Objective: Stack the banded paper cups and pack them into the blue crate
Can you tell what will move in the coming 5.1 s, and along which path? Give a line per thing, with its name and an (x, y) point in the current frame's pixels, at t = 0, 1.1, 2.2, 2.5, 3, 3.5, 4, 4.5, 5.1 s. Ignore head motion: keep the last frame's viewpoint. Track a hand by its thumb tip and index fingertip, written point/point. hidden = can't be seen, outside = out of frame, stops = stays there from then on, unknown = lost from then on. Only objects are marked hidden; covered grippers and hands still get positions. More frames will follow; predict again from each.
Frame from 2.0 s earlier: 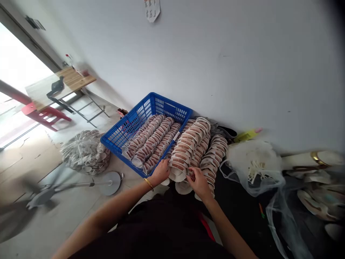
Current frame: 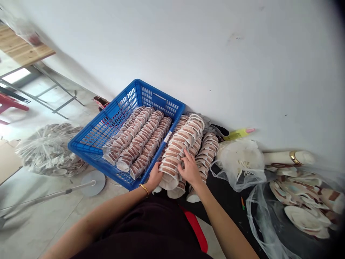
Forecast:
long stack of brown-banded white cups: (180, 151) (178, 153) (179, 154) (180, 153) (182, 153) (182, 159) (152, 120) (133, 115) (135, 117)
right hand: (180, 164)/(179, 161) (185, 146)/(187, 140) (187, 127)/(190, 124) (184, 129)/(191, 126) (178, 133)/(188, 127) (182, 136)/(191, 129) (154, 100)/(167, 92) (138, 100)/(144, 94) (138, 105)/(144, 100)

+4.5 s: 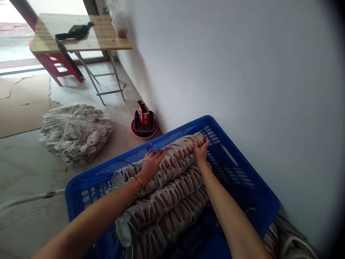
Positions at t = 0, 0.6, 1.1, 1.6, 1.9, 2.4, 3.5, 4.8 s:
short stack of brown-banded white cups: (295, 245) (295, 245) (295, 245) (295, 245) (295, 245) (295, 245) outside outside
left hand: (158, 160)/(166, 152) (160, 155)/(164, 149) stops
right hand: (195, 141)/(205, 136) (185, 139)/(194, 137) (183, 138)/(188, 136) (176, 143)/(180, 139) (180, 154)/(183, 148) outside outside unknown

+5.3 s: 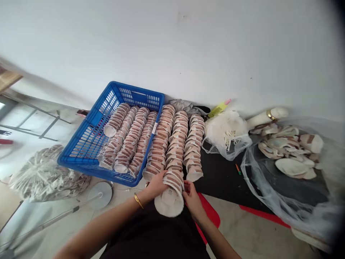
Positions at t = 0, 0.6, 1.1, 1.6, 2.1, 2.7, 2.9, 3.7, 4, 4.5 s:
short stack of brown-banded white cups: (171, 193) (194, 191) (192, 186) (193, 184) (194, 184) (194, 184) (195, 184) hidden hidden hidden
long stack of brown-banded white cups: (194, 147) (194, 147) (191, 156) (193, 154) (194, 155) (193, 154) (194, 154) (192, 155) stops
left hand: (171, 183)/(171, 171) (191, 185)/(190, 174) (188, 180)/(187, 169) (189, 178)/(187, 168) (189, 178)/(186, 169) (189, 178)/(187, 169) (189, 178)/(186, 169) (191, 177)/(187, 169) stops
right hand: (183, 193)/(183, 182) (201, 186)/(200, 180) (204, 181)/(200, 174) (205, 181)/(200, 176) (204, 183)/(199, 177) (202, 180)/(199, 177) (203, 177)/(199, 174) (203, 164)/(198, 158) (202, 159)/(199, 159) (201, 154)/(197, 153)

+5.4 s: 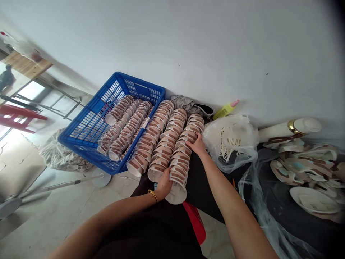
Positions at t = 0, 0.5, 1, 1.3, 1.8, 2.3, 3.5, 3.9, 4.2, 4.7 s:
long stack of brown-banded white cups: (183, 158) (182, 159) (180, 159) (156, 138) (99, 140) (99, 134) (100, 131) (102, 130) (105, 131) (107, 132)
left hand: (172, 178)/(172, 167) (170, 178)/(172, 167) (160, 181)/(167, 166) (134, 164)/(141, 147) (82, 142)/(89, 134) (85, 132)/(92, 127) (90, 133)/(94, 127) (95, 133)/(103, 130) (96, 133)/(104, 129) (99, 136)/(106, 131)
right hand: (186, 141)/(196, 133) (183, 142)/(197, 134) (186, 140)/(202, 133) (162, 116)/(180, 104) unknown

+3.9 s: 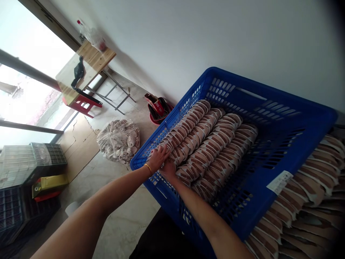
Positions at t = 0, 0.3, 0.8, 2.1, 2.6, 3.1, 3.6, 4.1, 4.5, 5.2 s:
left hand: (164, 157)/(172, 152) (164, 156)/(172, 150) (163, 157)/(170, 151) (168, 156)/(167, 151) (177, 144)/(177, 136) (178, 144)/(178, 136) (185, 155)/(186, 145) (196, 182)/(200, 167) (195, 181)/(200, 175) outside

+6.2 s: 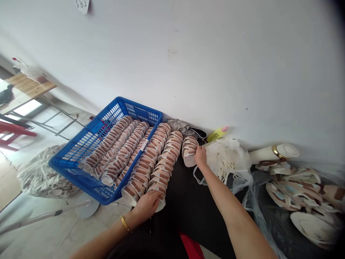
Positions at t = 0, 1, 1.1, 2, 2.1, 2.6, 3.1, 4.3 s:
short stack of brown-banded white cups: (190, 151) (191, 155) (192, 163) (178, 206) (178, 204) (180, 203) (172, 229) (154, 213)
left hand: (158, 198)/(163, 196) (190, 165)/(186, 141) (190, 171)/(187, 149) (176, 199)/(174, 194) (176, 197)/(174, 194) (175, 197)/(174, 182) (163, 220)/(168, 203) (144, 216)/(145, 200)
right hand: (193, 150)/(195, 146) (197, 156)/(198, 145) (199, 166)/(202, 154) (187, 187)/(186, 179) (184, 183)/(182, 178) (190, 188)/(188, 182) (183, 210)/(183, 202) (158, 202)/(160, 197)

